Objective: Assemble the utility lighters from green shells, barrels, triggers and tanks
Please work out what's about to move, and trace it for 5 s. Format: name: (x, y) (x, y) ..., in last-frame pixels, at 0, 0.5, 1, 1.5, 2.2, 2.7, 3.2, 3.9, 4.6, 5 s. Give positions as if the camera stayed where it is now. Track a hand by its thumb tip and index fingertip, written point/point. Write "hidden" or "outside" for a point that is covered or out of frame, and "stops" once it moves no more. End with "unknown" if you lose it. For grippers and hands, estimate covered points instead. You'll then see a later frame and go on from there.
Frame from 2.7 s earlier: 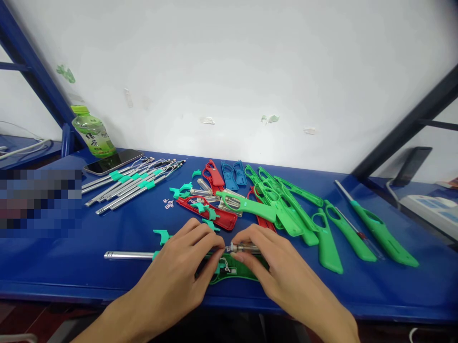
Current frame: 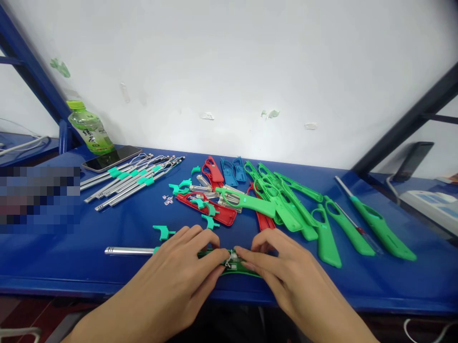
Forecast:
green lighter body with metal barrel: (222, 263) (221, 262) (221, 260) (222, 261) (200, 260) (202, 262) (200, 262) (204, 260) (202, 253) (211, 244)
green shell cover half: (248, 201) (248, 201) (248, 201) (242, 204) (224, 262) (224, 265) (223, 263) (224, 263) (225, 260) (237, 251)
left hand: (217, 261)/(229, 266) (207, 260)/(230, 270) (212, 259)/(226, 268) (220, 263)/(225, 266) (187, 254)/(199, 246) (187, 254)/(193, 259) (187, 254)/(193, 261) (181, 254)/(190, 269) (180, 249)/(189, 248) (189, 242)/(202, 238)
right hand: (251, 258)/(233, 259) (249, 258)/(232, 254) (251, 225)/(243, 214) (252, 214)/(241, 198) (239, 269)/(228, 264) (239, 273)/(225, 264) (238, 269)/(221, 257) (236, 269)/(223, 262) (231, 270)/(233, 260) (237, 255)/(244, 260)

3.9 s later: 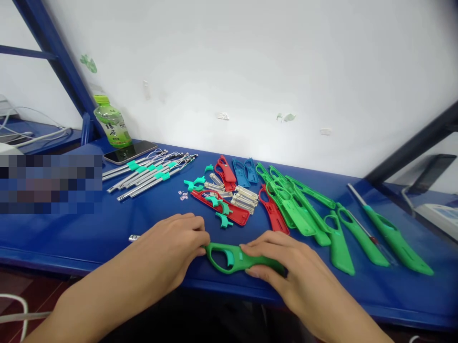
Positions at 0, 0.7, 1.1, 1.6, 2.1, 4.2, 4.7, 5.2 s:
green lighter body with metal barrel: (218, 255) (215, 248) (225, 241) (227, 238) (231, 243) (241, 269) (244, 261) (228, 243)
green shell cover half: (245, 259) (243, 256) (257, 248) (259, 246) (270, 258) (284, 290) (295, 289) (280, 261)
left hand: (197, 248)/(205, 262) (196, 243)/(205, 243) (207, 236)/(220, 234) (206, 232)/(217, 230) (204, 229)/(232, 230) (196, 264)/(223, 270) (221, 237)/(238, 247) (203, 225)/(234, 234)
right hand: (250, 267)/(237, 259) (245, 268)/(247, 258) (253, 253)/(258, 259) (257, 252)/(260, 254) (259, 276)/(268, 289) unknown

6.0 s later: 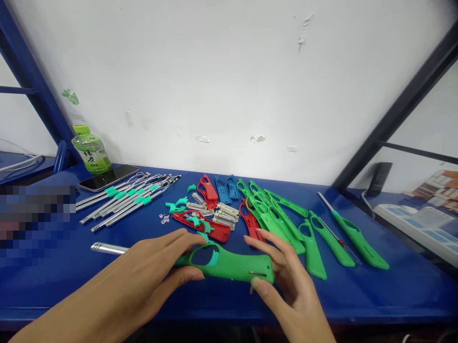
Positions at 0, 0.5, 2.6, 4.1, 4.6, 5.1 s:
green lighter body with metal barrel: (204, 259) (210, 278) (204, 273) stops
screwdriver with purple and red handle: (341, 244) (341, 244) (341, 244) hidden (288, 252) (288, 251)
left hand: (197, 272)/(205, 247) (205, 273)/(201, 286) (159, 209)/(159, 219) (215, 238)/(221, 239) (230, 263)/(239, 270) (233, 269)/(240, 276)
right hand: (252, 275)/(255, 235) (245, 271)/(241, 268) (359, 231)/(364, 228) unknown

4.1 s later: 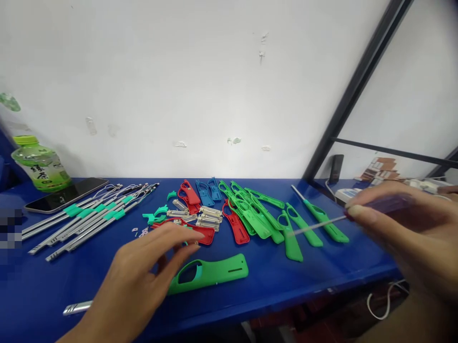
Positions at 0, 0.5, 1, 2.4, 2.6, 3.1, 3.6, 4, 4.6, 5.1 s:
green lighter body with metal barrel: (188, 278) (188, 278) (188, 278) (205, 274) (200, 273) (184, 275) (178, 280) (156, 295) (160, 293) (162, 291)
screwdriver with purple and red handle: hidden (262, 239) (259, 239) (271, 233) (263, 232) (247, 232) (238, 237) (231, 245) (239, 244) (245, 246)
left hand: (195, 241)/(202, 242) (213, 263)/(221, 268) (216, 269)/(222, 274) (240, 264)/(247, 257) (226, 273)/(237, 258) (211, 270)/(227, 261) (223, 262)/(230, 262) (220, 265)/(225, 270) (216, 266)/(224, 272) (216, 266)/(224, 273)

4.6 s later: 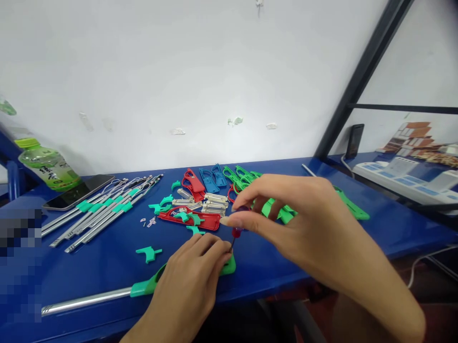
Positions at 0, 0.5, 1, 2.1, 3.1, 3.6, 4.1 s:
screwdriver with purple and red handle: (237, 230) (236, 233) (232, 239) (231, 231) (231, 241) (240, 237) (240, 242)
right hand: (223, 214)/(232, 217) (219, 223)/(235, 224) (212, 221)/(221, 218) (225, 225)/(207, 216) (228, 235)/(221, 244) (239, 234)/(225, 240) (239, 244)/(240, 250)

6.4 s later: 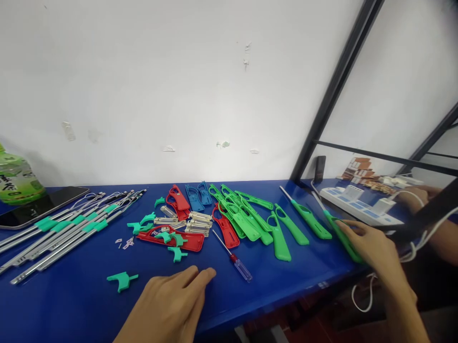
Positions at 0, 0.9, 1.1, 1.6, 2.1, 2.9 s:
green shell half: (258, 224) (258, 224) (258, 224) (256, 224) (258, 220) (201, 274)
left hand: (197, 281)/(213, 271) (195, 287)/(216, 279) (195, 288)/(215, 280) (195, 287)/(215, 279) (195, 287)/(216, 280) (96, 218)/(98, 218)
right hand: (333, 219)/(336, 222) (257, 221)/(261, 215) (258, 222)/(260, 213) (257, 222)/(260, 212) (259, 218)/(263, 211) (227, 281)/(215, 241)

